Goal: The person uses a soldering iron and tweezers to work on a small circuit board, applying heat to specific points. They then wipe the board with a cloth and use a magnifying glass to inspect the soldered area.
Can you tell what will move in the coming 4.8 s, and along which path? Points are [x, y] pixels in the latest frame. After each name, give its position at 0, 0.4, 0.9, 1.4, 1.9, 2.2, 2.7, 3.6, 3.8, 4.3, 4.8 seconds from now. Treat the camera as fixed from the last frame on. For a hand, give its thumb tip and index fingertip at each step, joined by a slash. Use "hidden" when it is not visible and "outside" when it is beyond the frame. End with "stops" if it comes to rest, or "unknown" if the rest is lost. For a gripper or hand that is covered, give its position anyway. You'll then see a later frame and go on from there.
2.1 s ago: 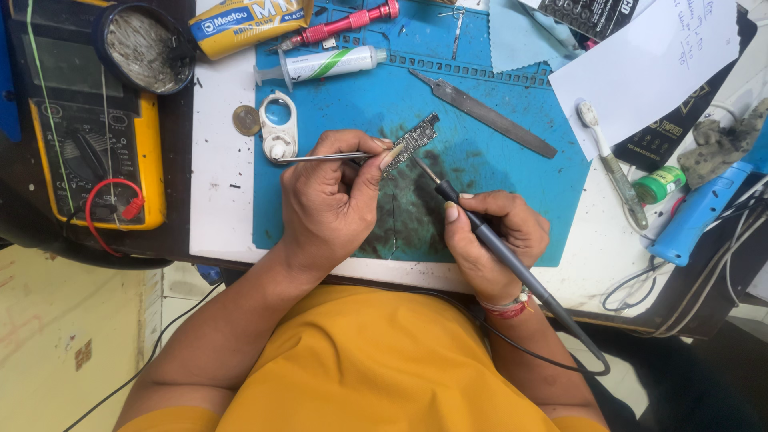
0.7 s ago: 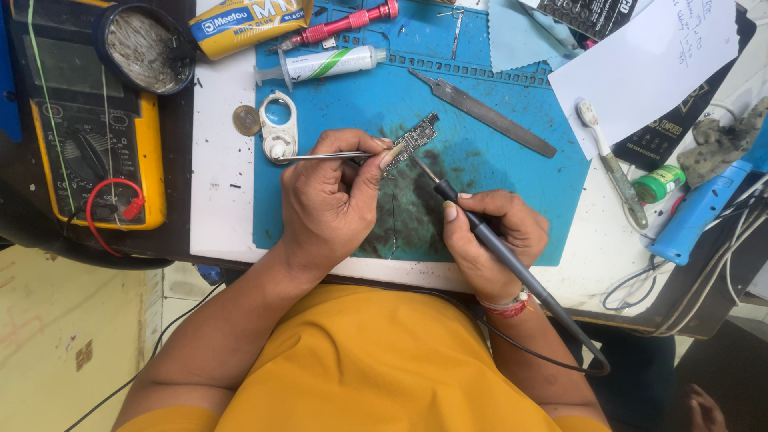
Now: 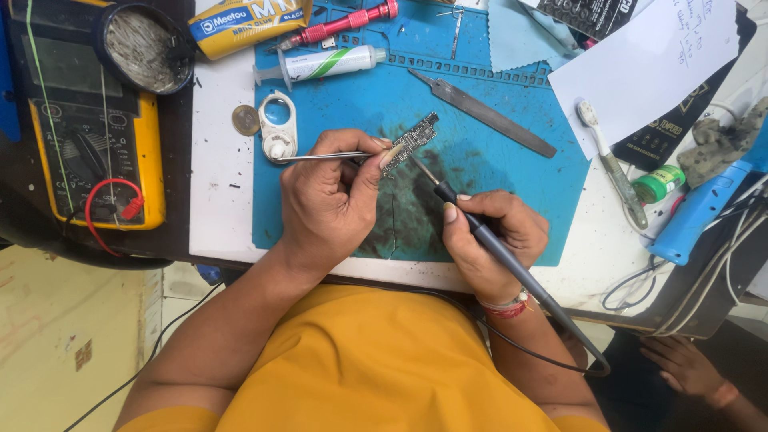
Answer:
dark grey soldering iron: [497, 246] [497, 246] [496, 246] [498, 246] [499, 246] [496, 246] [502, 247] [521, 268] [537, 281] [525, 233] [502, 240]
metal tweezers: [330, 156] [330, 157] [330, 157] [331, 156] [332, 155] [331, 155] [330, 156] [343, 132] [355, 132] [325, 152] [335, 152]
left hand: [383, 153]/[378, 148] [384, 153]/[378, 146] [384, 153]/[377, 148] [384, 153]/[380, 148] [386, 153]/[381, 148] [384, 153]/[380, 148] [384, 151]/[377, 147] [368, 139]/[359, 127] [381, 139]/[369, 131] [379, 155]/[369, 145] [393, 149]/[383, 139]
right hand: [453, 205]/[467, 202] [451, 204]/[467, 202] [452, 203]/[466, 200] [452, 203]/[469, 203] [453, 203]/[467, 202] [453, 204]/[468, 202] [459, 200]/[473, 200] [498, 230]/[503, 229] [514, 248]/[519, 247] [466, 185]/[479, 179] [452, 191]/[472, 193]

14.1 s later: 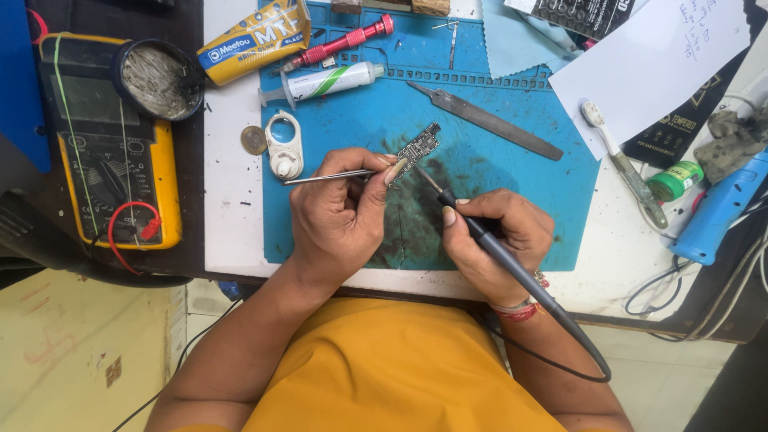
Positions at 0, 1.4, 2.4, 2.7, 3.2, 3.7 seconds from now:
dark grey soldering iron: [499, 252] [500, 253] [450, 200] [460, 202] [498, 250] [494, 258]
metal tweezers: [336, 175] [336, 175] [305, 176] [316, 174] [332, 173] [340, 172]
small circuit board: [415, 150] [415, 150] [398, 165] [406, 164] [415, 154] [415, 154]
left hand: [389, 168]/[382, 163] [389, 169]/[382, 163] [373, 168]/[360, 156] [377, 168]/[366, 158] [387, 169]/[380, 160] [389, 168]/[382, 159]
right hand: [451, 210]/[465, 210] [453, 208]/[466, 208] [439, 176]/[433, 141] [427, 181]/[441, 153] [463, 204]/[477, 193] [450, 213]/[462, 211]

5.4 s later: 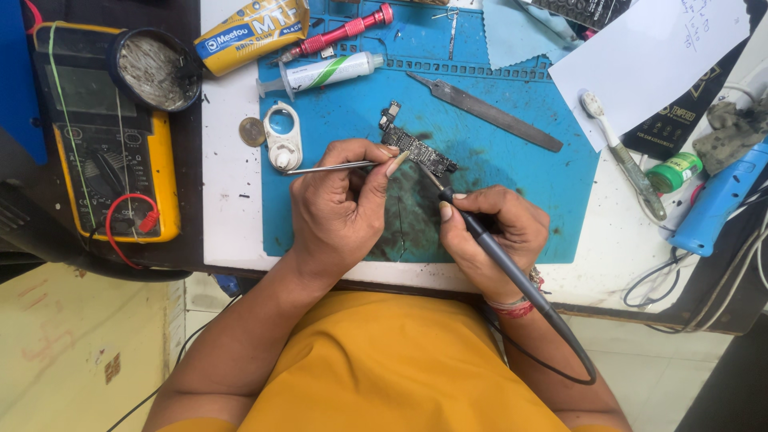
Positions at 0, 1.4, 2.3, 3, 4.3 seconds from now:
dark grey soldering iron: [494, 251] [495, 252] [497, 250] [467, 192] [483, 256]
metal tweezers: [340, 166] [339, 166] [338, 165] [327, 138] [337, 172]
small circuit board: [415, 148] [415, 148] [415, 148] [427, 137] [416, 148]
left hand: [390, 160]/[383, 153] [392, 161]/[384, 155] [388, 159]/[380, 150] [379, 147]/[362, 132] [389, 166]/[382, 155]
right hand: [448, 203]/[460, 204] [450, 205]/[460, 206] [453, 203]/[463, 200] [459, 159]/[454, 124] [442, 212]/[457, 208]

